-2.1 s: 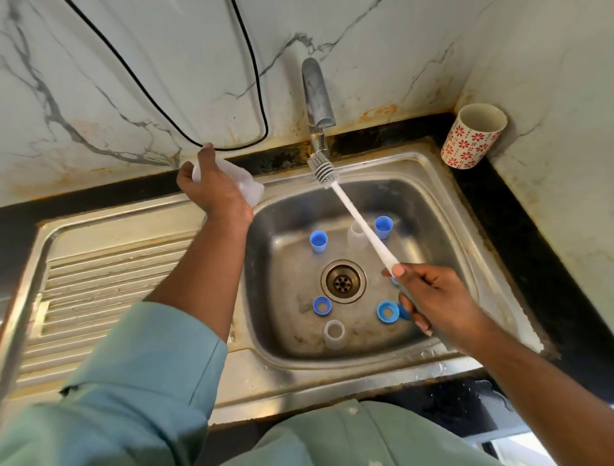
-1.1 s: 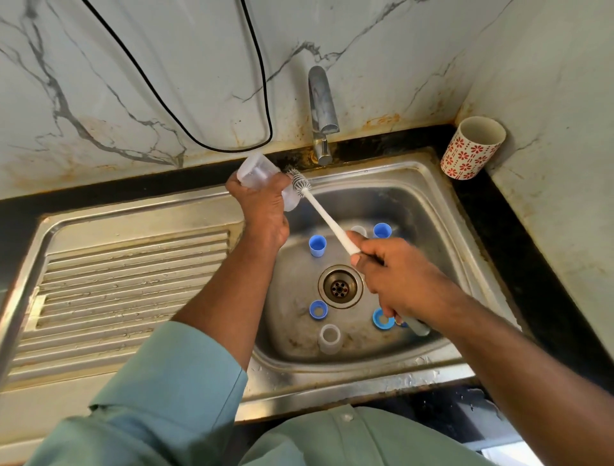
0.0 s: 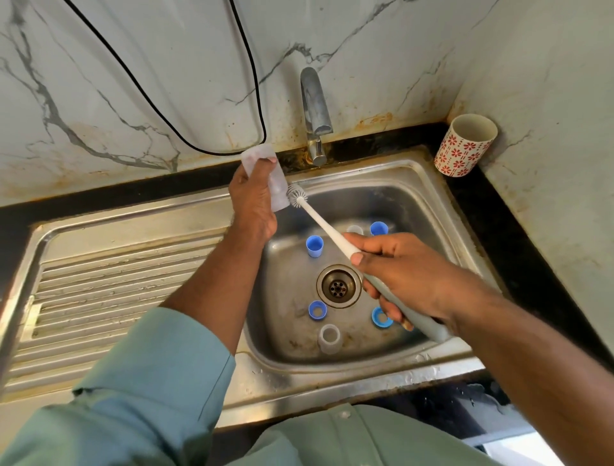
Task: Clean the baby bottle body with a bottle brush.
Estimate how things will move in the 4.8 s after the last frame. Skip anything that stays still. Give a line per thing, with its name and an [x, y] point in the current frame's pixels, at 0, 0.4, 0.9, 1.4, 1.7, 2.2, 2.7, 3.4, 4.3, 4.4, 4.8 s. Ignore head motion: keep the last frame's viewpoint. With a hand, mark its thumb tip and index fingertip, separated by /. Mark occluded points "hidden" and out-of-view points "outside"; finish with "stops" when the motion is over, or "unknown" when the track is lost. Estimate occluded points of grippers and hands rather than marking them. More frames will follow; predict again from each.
translucent plastic baby bottle: [268, 177] [272, 183] [276, 183] [267, 192] [303, 196] [294, 196] [277, 189] [269, 209] [291, 216] [285, 214] [285, 215]
white and grey bottle brush: [355, 255] [351, 259] [352, 258] [359, 261] [367, 242] [363, 253] [361, 270] [344, 259] [367, 263] [373, 264] [374, 261]
left hand: [275, 161]/[266, 160] [275, 150]/[267, 159] [261, 151]/[260, 156] [247, 170]/[258, 188] [312, 190]/[284, 174] [297, 181]/[283, 178] [294, 192]/[267, 169] [279, 223]/[258, 168] [299, 230]/[278, 192] [295, 226]/[271, 192] [296, 227]/[270, 193]
right hand: [351, 250]/[335, 225] [349, 256]/[334, 230] [354, 256]/[338, 232] [361, 265]/[344, 238] [369, 242]/[356, 217] [368, 262]/[353, 231] [372, 293]/[357, 256] [351, 261]/[331, 245] [374, 277]/[364, 243] [384, 283]/[374, 243] [390, 289]/[383, 242]

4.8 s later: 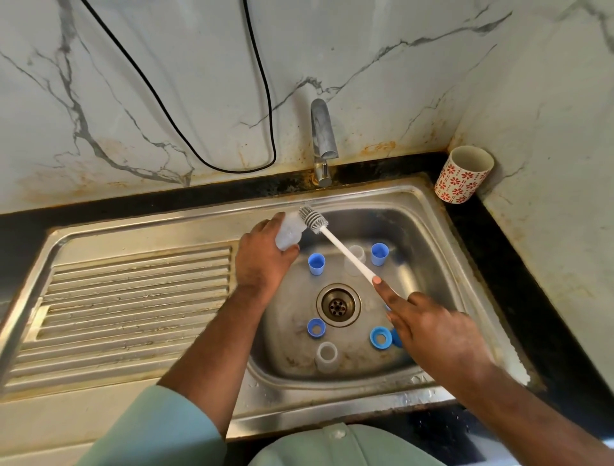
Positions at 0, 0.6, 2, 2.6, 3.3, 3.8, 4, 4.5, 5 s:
translucent plastic baby bottle: [290, 231] [276, 223] [290, 232] [284, 226] [283, 225] [292, 227] [294, 229] stops
white and grey bottle brush: [372, 278] [357, 279] [356, 288] [405, 280] [406, 268] [412, 269] [402, 278] [411, 262] [413, 263]
left hand: [299, 243]/[276, 210] [294, 229]/[273, 207] [299, 229]/[275, 207] [281, 247]/[291, 207] [265, 239]/[287, 207] [279, 243]/[295, 206] [288, 244]/[299, 204] [280, 249]/[294, 214] [277, 249]/[295, 211]
right hand: [387, 306]/[381, 260] [372, 305]/[363, 262] [367, 303]/[357, 278] [421, 294]/[403, 271] [425, 286]/[407, 261] [434, 284]/[413, 257] [428, 291]/[405, 269] [442, 276]/[421, 258] [437, 278]/[419, 254]

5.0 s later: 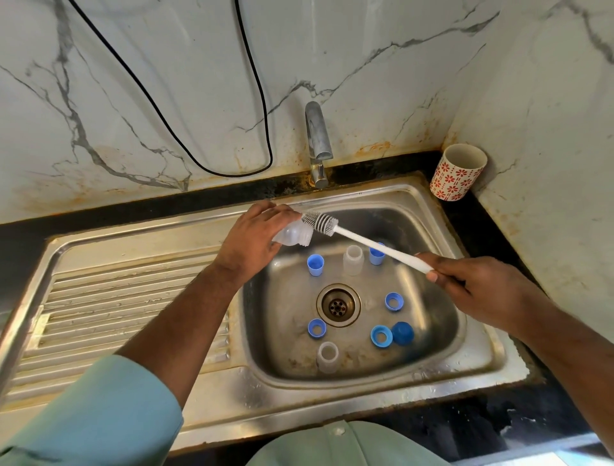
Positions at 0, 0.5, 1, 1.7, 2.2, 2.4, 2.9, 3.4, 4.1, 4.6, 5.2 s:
translucent plastic baby bottle: [291, 233] [283, 227] [280, 240] [292, 256] [286, 244] [289, 243] [292, 239] [289, 239] [296, 241] [256, 218] [266, 221]
white and grey bottle brush: [410, 260] [403, 261] [386, 272] [375, 278] [338, 283] [344, 283] [350, 281] [350, 283] [347, 273] [342, 292] [334, 279]
left hand: [276, 250]/[293, 213] [282, 240]/[288, 200] [296, 240]/[286, 230] [299, 245]/[281, 221] [292, 235]/[267, 216] [295, 237]/[269, 215] [301, 234]/[277, 209] [296, 219]/[279, 215] [278, 222]/[285, 219] [246, 197]/[249, 204] [269, 198]/[259, 204]
right hand: [433, 275]/[416, 252] [429, 276]/[412, 254] [408, 296]/[393, 266] [395, 297]/[380, 271] [353, 305]/[341, 279] [357, 302]/[344, 284] [362, 305]/[349, 286] [363, 308]/[349, 290] [361, 299]/[347, 282] [357, 318]/[346, 294] [345, 302]/[332, 280]

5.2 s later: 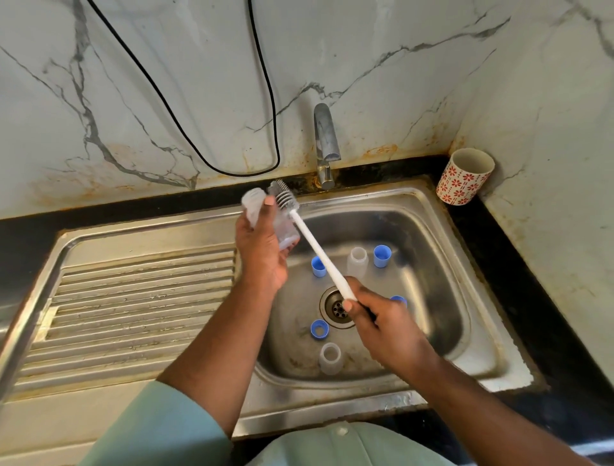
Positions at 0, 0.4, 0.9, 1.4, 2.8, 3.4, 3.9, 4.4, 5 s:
translucent plastic baby bottle: [272, 220] [253, 213] [270, 219] [259, 214] [269, 221] [277, 245] [275, 249] [259, 235] [241, 213]
white and grey bottle brush: [339, 280] [336, 294] [332, 278] [336, 290] [321, 273] [363, 264] [374, 261] [359, 274] [323, 256]
left hand: [277, 197]/[266, 203] [242, 194]/[249, 201] [267, 203]/[267, 211] [244, 202]/[255, 206] [250, 205]/[274, 211] [271, 220]/[291, 237] [272, 225]/[288, 249] [251, 213]/[263, 227] [237, 193]/[241, 206]
right hand: [349, 302]/[337, 280] [350, 314]/[335, 294] [344, 299]/[331, 283] [348, 308]/[336, 294] [327, 286]/[321, 282] [371, 272]/[389, 286] [381, 268]/[394, 275] [366, 291]/[357, 282] [337, 270]/[345, 281]

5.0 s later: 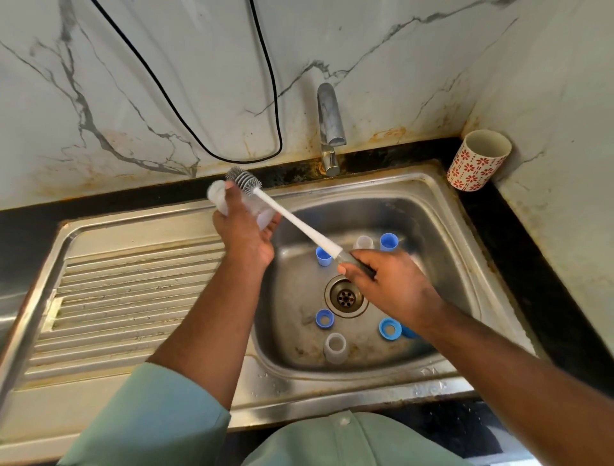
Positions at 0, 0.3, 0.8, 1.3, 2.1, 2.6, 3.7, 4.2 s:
translucent plastic baby bottle: [242, 203] [230, 207] [232, 194] [246, 197] [228, 188] [259, 193] [250, 194] [234, 180]
white and grey bottle brush: [328, 247] [333, 251] [329, 243] [346, 253] [335, 260] [328, 245] [338, 260] [342, 264]
left hand: [237, 182]/[242, 195] [220, 184]/[222, 202] [227, 175]/[228, 188] [242, 179]/[243, 185] [231, 168]/[214, 185] [257, 171]/[252, 183] [247, 174]/[248, 182] [231, 163]/[233, 174]
right hand: [343, 263]/[351, 274] [347, 266]/[360, 268] [344, 264]/[354, 262] [358, 275]/[369, 272] [345, 283]/[358, 284] [337, 267]/[349, 278] [347, 283]/[356, 292] [351, 287]/[364, 298]

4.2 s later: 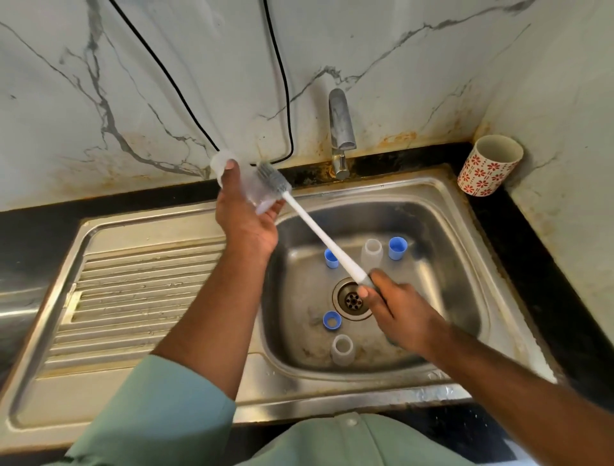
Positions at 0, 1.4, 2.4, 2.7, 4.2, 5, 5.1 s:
translucent plastic baby bottle: [247, 182] [277, 205] [250, 207] [247, 202] [290, 202] [305, 254] [305, 258]
white and grey bottle brush: [349, 265] [353, 262] [347, 268] [348, 266] [369, 268] [372, 272] [371, 274]
left hand: [244, 165]/[245, 176] [287, 186]/[272, 192] [228, 198]/[261, 193] [226, 188]/[258, 191] [297, 187]/[278, 182] [311, 265]/[304, 232] [310, 268]/[303, 234]
right hand: [358, 288]/[370, 299] [363, 285]/[374, 297] [360, 284]/[371, 291] [360, 285]/[372, 290] [375, 284]/[380, 301] [380, 285]/[385, 296] [382, 286]/[387, 297]

